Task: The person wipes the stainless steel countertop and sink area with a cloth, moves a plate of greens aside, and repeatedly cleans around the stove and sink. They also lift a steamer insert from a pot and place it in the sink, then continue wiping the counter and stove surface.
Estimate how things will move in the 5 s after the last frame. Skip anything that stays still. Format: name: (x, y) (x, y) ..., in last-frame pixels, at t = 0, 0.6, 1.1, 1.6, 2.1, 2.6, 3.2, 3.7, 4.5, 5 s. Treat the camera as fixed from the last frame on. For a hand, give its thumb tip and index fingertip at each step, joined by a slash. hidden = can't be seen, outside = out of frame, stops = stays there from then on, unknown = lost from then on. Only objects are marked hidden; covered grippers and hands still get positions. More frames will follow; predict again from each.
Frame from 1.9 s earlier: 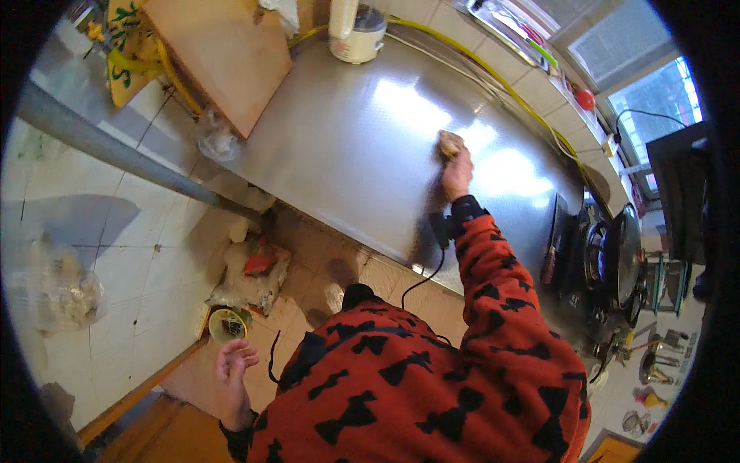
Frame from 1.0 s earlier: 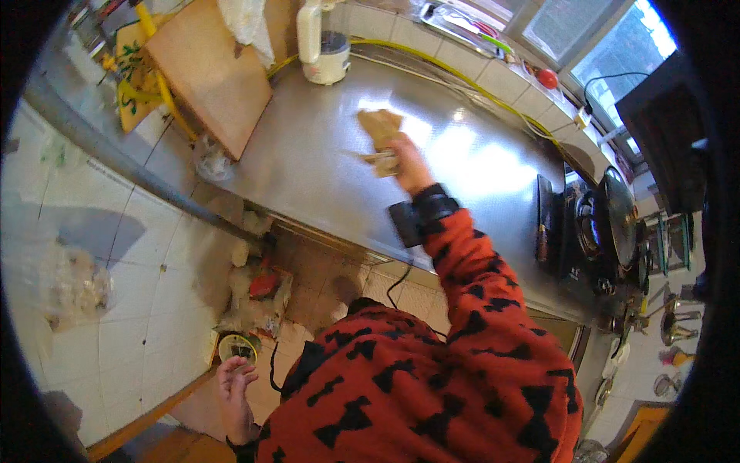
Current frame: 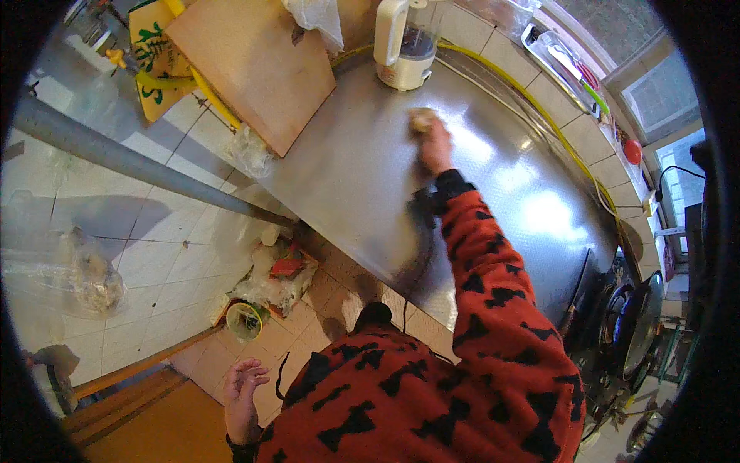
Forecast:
beige cleaning cloth: (422, 119) (316, 295) (435, 392) outside outside (533, 452) outside (574, 425) (552, 429) outside
left hand: (254, 377)/(250, 362) (234, 374)/(240, 363) (328, 426)/(340, 417) outside (488, 461)/(491, 458) (526, 438)/(528, 434) (545, 435)/(547, 432) (542, 438)/(544, 433) (527, 439)/(528, 432) outside/(519, 461)
right hand: (429, 129)/(425, 122) (326, 307)/(325, 305) (437, 399)/(439, 392) outside outside (525, 452)/(533, 452) outside (567, 424)/(576, 425) (540, 434)/(551, 430) outside

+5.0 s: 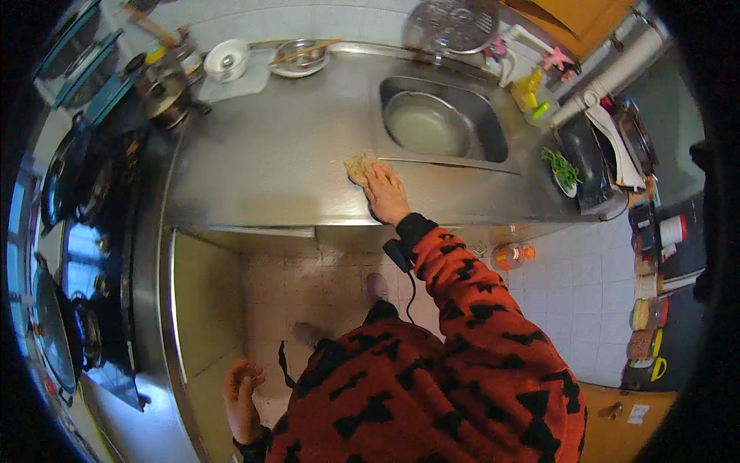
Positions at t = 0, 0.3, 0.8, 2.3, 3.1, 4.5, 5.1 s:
beige cleaning cloth: (363, 169) (473, 178) (514, 202) (552, 213) (547, 152) (492, 81) (525, 155)
white plate of leafy greens: (562, 172) (562, 172) (562, 172) (560, 174) (499, 183) (378, 198) (346, 216)
left hand: (249, 380)/(247, 364) (326, 337)/(327, 324) (371, 290)/(365, 282) (545, 192)/(540, 184) (487, 230)/(460, 217) (378, 249)/(351, 240) (351, 273)/(335, 264)
right hand: (367, 192)/(368, 174) (471, 198)/(474, 183) (510, 217)/(516, 203) (553, 227)/(553, 213) (543, 165)/(544, 156) (496, 91)/(491, 81) (525, 171)/(527, 159)

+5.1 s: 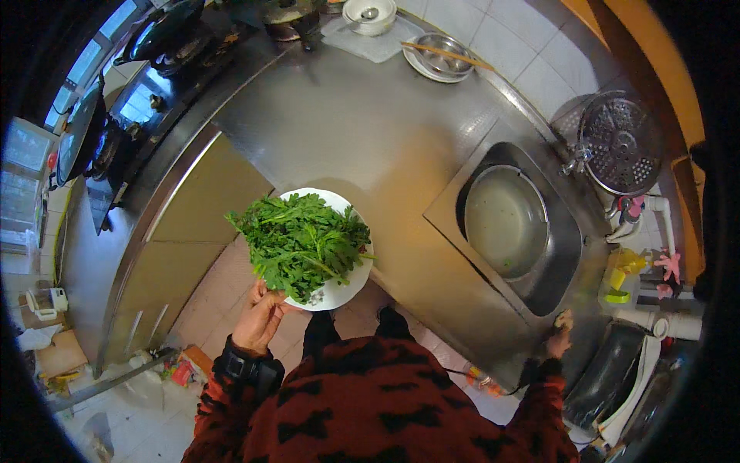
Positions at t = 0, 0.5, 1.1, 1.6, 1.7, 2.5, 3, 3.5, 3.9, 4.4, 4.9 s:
beige cleaning cloth: (564, 321) (394, 247) (265, 77) (339, 177) (373, 201) (229, 146) (152, 148) (64, 138) (100, 113) (124, 73) (117, 106)
white plate of leafy greens: (310, 248) (202, 230) (170, 186) (259, 111) (286, 111) (326, 109) stops
left hand: (279, 298)/(276, 276) (196, 273)/(198, 251) (167, 245)/(165, 227) (249, 152)/(258, 136) (276, 148)/(286, 134) (183, 194)/(197, 184) (126, 311)/(128, 303) (124, 286)/(126, 279) (124, 290)/(126, 284) (135, 318)/(138, 314) (128, 305)/(131, 298)
right hand: (551, 335)/(563, 325) (421, 267)/(420, 245) (304, 114)/(301, 101) (365, 213)/(352, 196) (391, 235)/(382, 215) (292, 172)/(279, 155) (217, 146)/(212, 139) (147, 109)/(143, 106) (150, 108)/(140, 110) (163, 81)/(161, 69) (163, 94)/(163, 95)

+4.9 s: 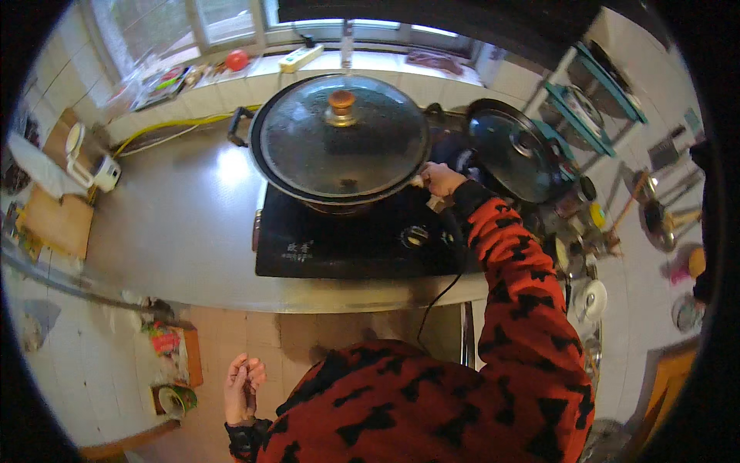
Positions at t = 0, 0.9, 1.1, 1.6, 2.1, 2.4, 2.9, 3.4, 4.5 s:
beige cleaning cloth: (425, 185) (511, 336) stops
left hand: (241, 367)/(244, 357) (275, 335)/(282, 325) (271, 351)/(277, 340) (259, 402)/(263, 392) (198, 440)/(201, 430) (204, 451)/(205, 442) (174, 451)/(176, 443) outside outside/(162, 462)
right hand: (428, 181)/(425, 179) (507, 315)/(513, 301) (465, 309)/(459, 296) (355, 305)/(333, 288) (217, 345)/(201, 335) (163, 332)/(158, 325) (106, 299)/(108, 295) (85, 320)/(88, 316) (106, 369)/(109, 370)

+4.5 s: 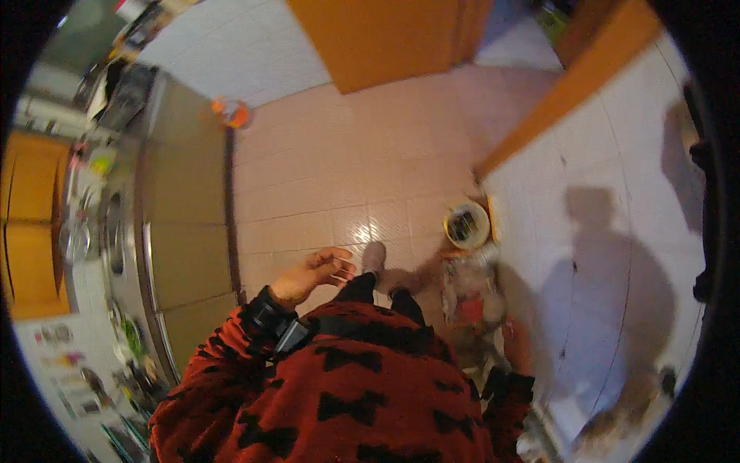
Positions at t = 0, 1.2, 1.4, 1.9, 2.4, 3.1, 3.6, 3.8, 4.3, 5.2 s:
left hand: (339, 262)/(350, 257) (220, 180)/(228, 177) (218, 167)/(227, 165) (230, 237)/(238, 245) (211, 291)/(214, 284) (87, 349)/(77, 327) (72, 330)/(66, 316) (75, 354)/(64, 333) (62, 338)/(50, 304) (189, 86)/(197, 88)
right hand: (507, 327)/(507, 319) (380, 81)/(378, 76) (368, 59)/(366, 57) (294, 73)/(292, 73) (260, 99)/(259, 100) (163, 285)/(159, 285) (158, 291)/(161, 277) (149, 276)/(147, 272) (113, 233)/(113, 241) (134, 23)/(131, 27)

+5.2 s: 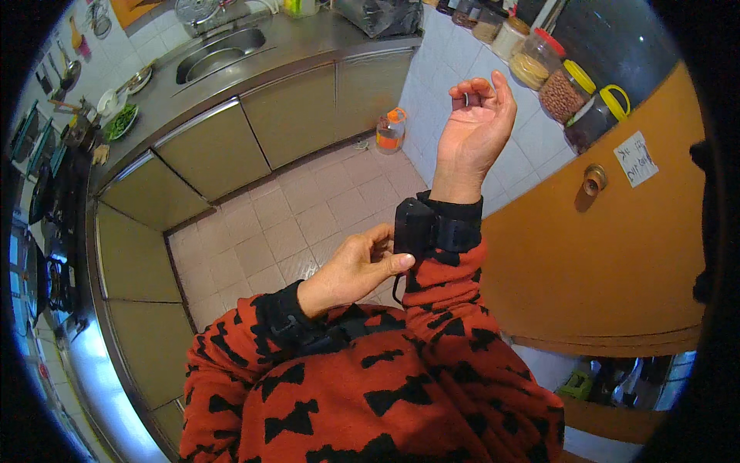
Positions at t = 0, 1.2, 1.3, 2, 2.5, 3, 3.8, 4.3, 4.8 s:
beige cleaning cloth: (101, 154) (101, 154) (101, 154) (101, 154) (101, 154) (101, 154) (101, 153) (156, 96) (194, 85)
left hand: (413, 261)/(411, 244) (365, 245)/(371, 241) (348, 249)/(355, 245) (196, 258)/(203, 248) (157, 200)/(153, 194) (125, 172)/(117, 169) (114, 166)/(111, 158) (165, 110)/(165, 102) (198, 121)/(207, 100)
right hand: (510, 89)/(498, 73) (526, 115)/(510, 97) (521, 120)/(506, 103) (385, 124)/(373, 120) (297, 68)/(292, 70) (272, 59)/(270, 62) (230, 66)/(229, 71) (289, 56)/(287, 60) (334, 71)/(333, 76)

